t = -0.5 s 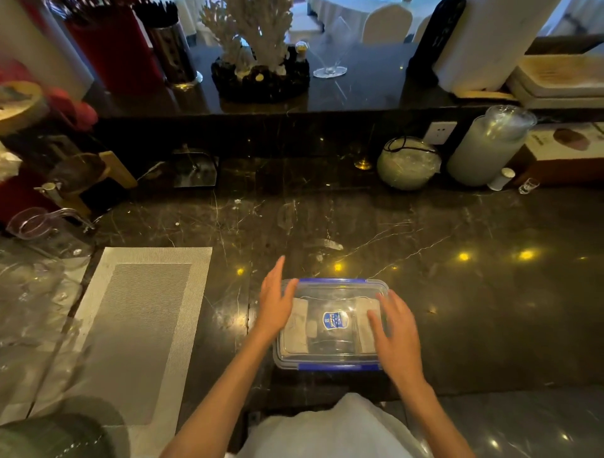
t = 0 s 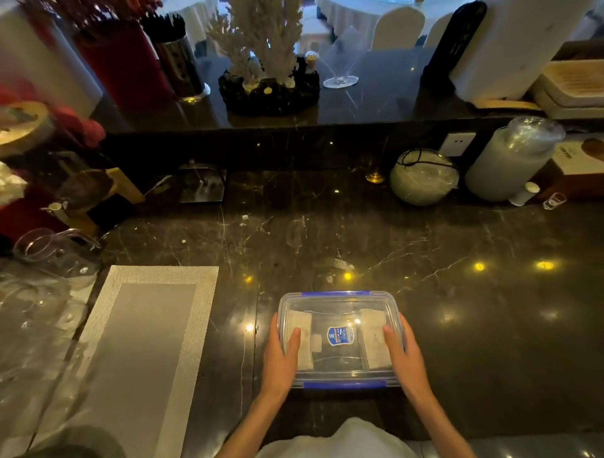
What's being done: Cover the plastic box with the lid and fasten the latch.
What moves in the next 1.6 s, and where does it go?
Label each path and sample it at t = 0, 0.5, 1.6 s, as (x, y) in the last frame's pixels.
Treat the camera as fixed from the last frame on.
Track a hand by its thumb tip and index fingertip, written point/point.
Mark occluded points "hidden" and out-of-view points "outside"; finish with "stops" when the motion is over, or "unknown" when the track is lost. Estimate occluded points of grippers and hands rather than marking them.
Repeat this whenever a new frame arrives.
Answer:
clear plastic box with blue-latched lid: (340, 339) (318, 240) (310, 176)
left hand: (297, 329)/(285, 311) (287, 233)/(278, 227) (284, 172)/(270, 173)
right hand: (384, 328)/(391, 313) (349, 238)/(361, 230) (337, 167)/(351, 168)

